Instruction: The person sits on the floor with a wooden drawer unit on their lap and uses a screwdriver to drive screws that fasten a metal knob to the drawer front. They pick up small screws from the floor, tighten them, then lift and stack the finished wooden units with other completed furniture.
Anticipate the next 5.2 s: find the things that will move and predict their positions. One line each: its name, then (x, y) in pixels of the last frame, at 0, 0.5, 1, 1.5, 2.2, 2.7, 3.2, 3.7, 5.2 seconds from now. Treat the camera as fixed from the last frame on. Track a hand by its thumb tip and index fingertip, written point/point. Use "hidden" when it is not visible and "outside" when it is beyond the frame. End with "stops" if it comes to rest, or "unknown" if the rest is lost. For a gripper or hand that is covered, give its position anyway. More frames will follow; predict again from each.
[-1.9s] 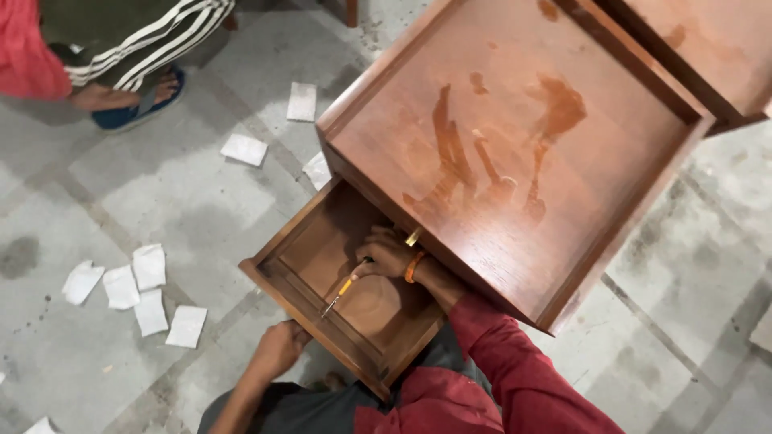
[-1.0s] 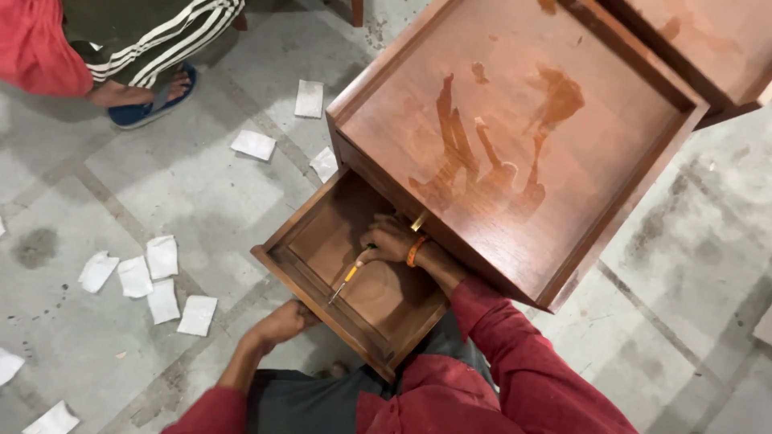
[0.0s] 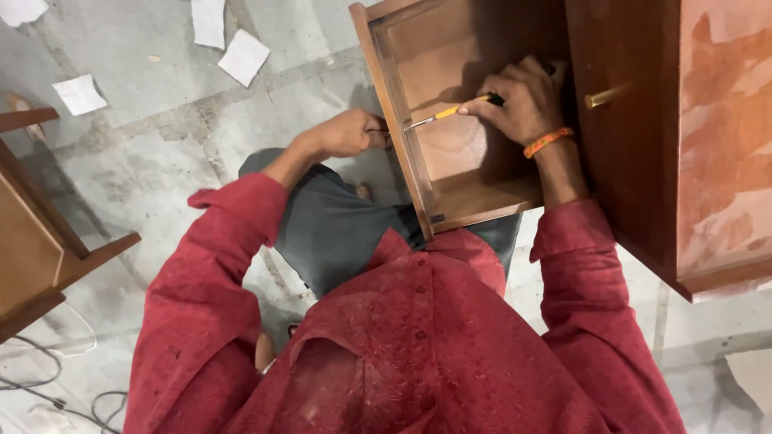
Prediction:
yellow screwdriver with green handle: (460, 107) (471, 102) (464, 120) (458, 124) (460, 119) (472, 119) (483, 115) (476, 108) (474, 111)
brass drawer knob: (386, 133) hidden hidden hidden hidden (395, 153) (390, 140) hidden (390, 138)
left hand: (378, 145)/(385, 145) (363, 146)/(367, 142) (380, 159)/(381, 145) (371, 151)/(385, 140) (390, 148)/(394, 128) (384, 156)/(393, 149) (380, 150)/(387, 149) (377, 156)/(387, 155) (375, 145)/(392, 145)
right hand: (461, 114)/(486, 101) (476, 108)/(490, 98) (468, 126)/(491, 117) (464, 127)/(488, 115) (469, 124)/(490, 117) (473, 128)/(493, 112) (481, 122)/(497, 100) (491, 126)/(494, 109) (479, 115)/(491, 91)

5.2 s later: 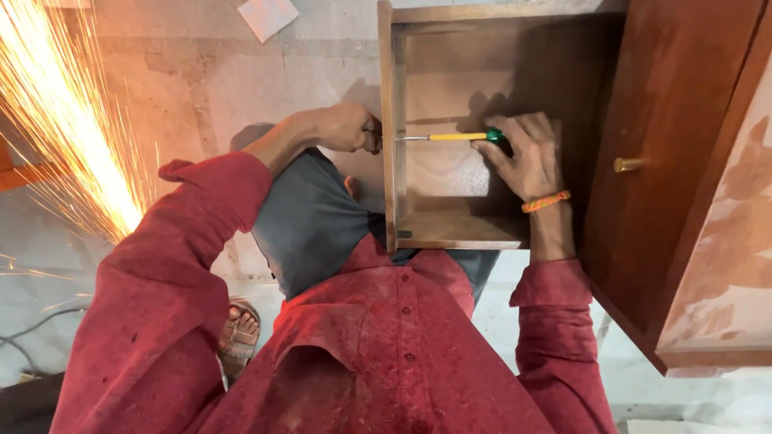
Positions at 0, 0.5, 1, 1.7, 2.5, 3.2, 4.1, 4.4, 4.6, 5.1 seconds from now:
brass drawer knob: (376, 137) (379, 135) (386, 133) (386, 129) (383, 130) hidden hidden hidden (359, 146) (354, 132)
left hand: (360, 140)/(376, 144) (363, 150)/(360, 143) (374, 153)/(372, 142) (378, 132)/(385, 131) (375, 135)/(379, 134) (363, 138)/(366, 139) (367, 149)/(366, 145) (365, 145)/(362, 139) (366, 147)/(363, 141) (354, 146)/(363, 141)
right hand: (475, 143)/(492, 122) (470, 134)/(494, 121) (480, 141)/(501, 129) (492, 138)/(502, 126) (490, 140)/(500, 125) (491, 142)/(503, 123) (477, 149)/(498, 140) (476, 149)/(491, 139) (482, 157)/(496, 135) (479, 159)/(493, 143)

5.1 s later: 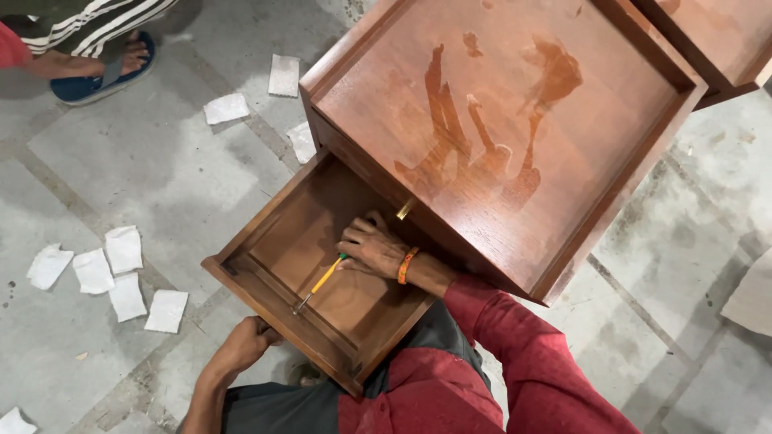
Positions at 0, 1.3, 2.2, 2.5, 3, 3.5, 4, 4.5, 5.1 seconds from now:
yellow screwdriver with green handle: (332, 270) (327, 275) (348, 255) (350, 254) (348, 250) (349, 251) (354, 253) (355, 256) (350, 259)
brass drawer knob: (267, 329) hidden hidden hidden hidden (291, 317) hidden hidden hidden
left hand: (272, 339)/(281, 326) (283, 344)/(277, 341) (294, 324)/(290, 318) (292, 319)/(291, 313) (291, 317)/(291, 312) (286, 322)/(293, 315) (296, 330)/(288, 330) (300, 331)/(292, 330) (300, 333)/(294, 334)
right hand: (342, 271)/(343, 253) (335, 278)/(346, 252) (350, 259)/(366, 229) (360, 257)/(373, 232) (355, 255)/(351, 242) (355, 254)/(353, 235) (359, 258)/(370, 233) stops

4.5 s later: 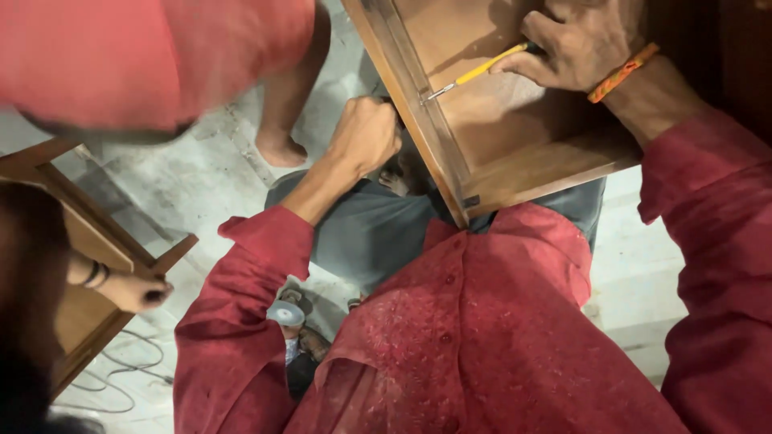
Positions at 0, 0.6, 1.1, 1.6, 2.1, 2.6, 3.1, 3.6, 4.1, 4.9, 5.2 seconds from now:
yellow screwdriver with green handle: (499, 58) (487, 64) (501, 70) (522, 76) (759, 207) outside hidden hidden outside outside outside
wooden drawer: (519, 96) (519, 96) (519, 96) (519, 96) (541, 66) (559, 48) (614, 22) outside (594, 62) hidden hidden
brass drawer knob: hidden hidden hidden (409, 106) (393, 111) (438, 86) (519, 36) outside (585, 49) hidden hidden
left hand: (391, 133)/(382, 129) (390, 136)/(384, 134) (394, 129)/(389, 126) (397, 116)/(390, 117) (397, 124)/(392, 120) (435, 95)/(437, 92) (580, 24)/(561, 26) (598, 4)/outside (547, 149)/(551, 140) (621, 8)/(594, 2) (589, 51)/(595, 20)
right hand: (506, 65)/(551, 38) (500, 68)/(535, 42) (505, 68)/(534, 40) (516, 79)/(569, 70) (670, 234)/(662, 210) outside outside outside outside outside outside

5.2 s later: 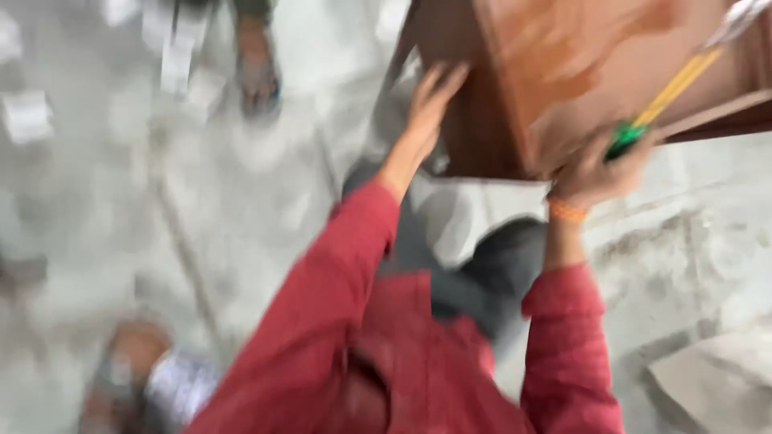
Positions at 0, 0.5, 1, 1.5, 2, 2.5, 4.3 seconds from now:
yellow screwdriver with green handle: (654, 108) (664, 157) (644, 261) (519, 285) (588, 229) (588, 229) hidden
left hand: (453, 77)/(457, 69) (444, 96)/(454, 89) (420, 140)/(420, 144) (591, 151)/(555, 110) (571, 175)/(568, 137) (582, 168)/(592, 139) (574, 158)/(587, 131)
right hand: (611, 122)/(625, 125) (599, 156)/(615, 160) (596, 243)/(599, 244) (506, 278)/(500, 282) (612, 176)/(607, 173) (622, 158)/(614, 156) outside

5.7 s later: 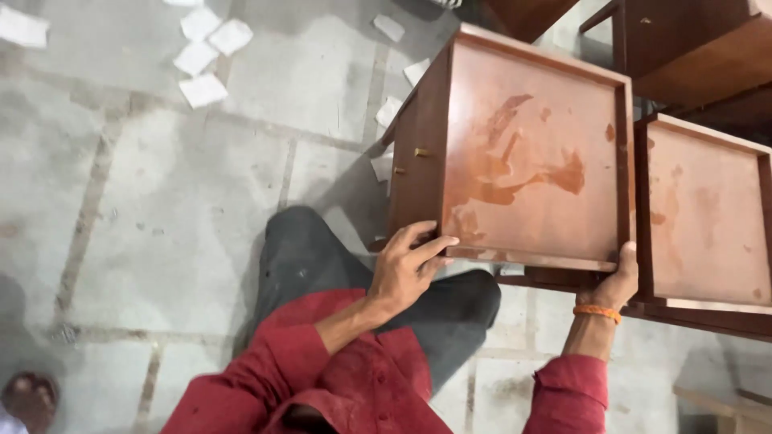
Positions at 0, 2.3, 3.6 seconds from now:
wooden drawer unit: (519, 157) (481, 171) (354, 152)
left hand: (444, 263)/(448, 241) (362, 142)/(352, 152) (241, 184)/(247, 184)
right hand: (630, 248)/(621, 239) (537, 226)/(539, 223) (444, 199)/(443, 196)

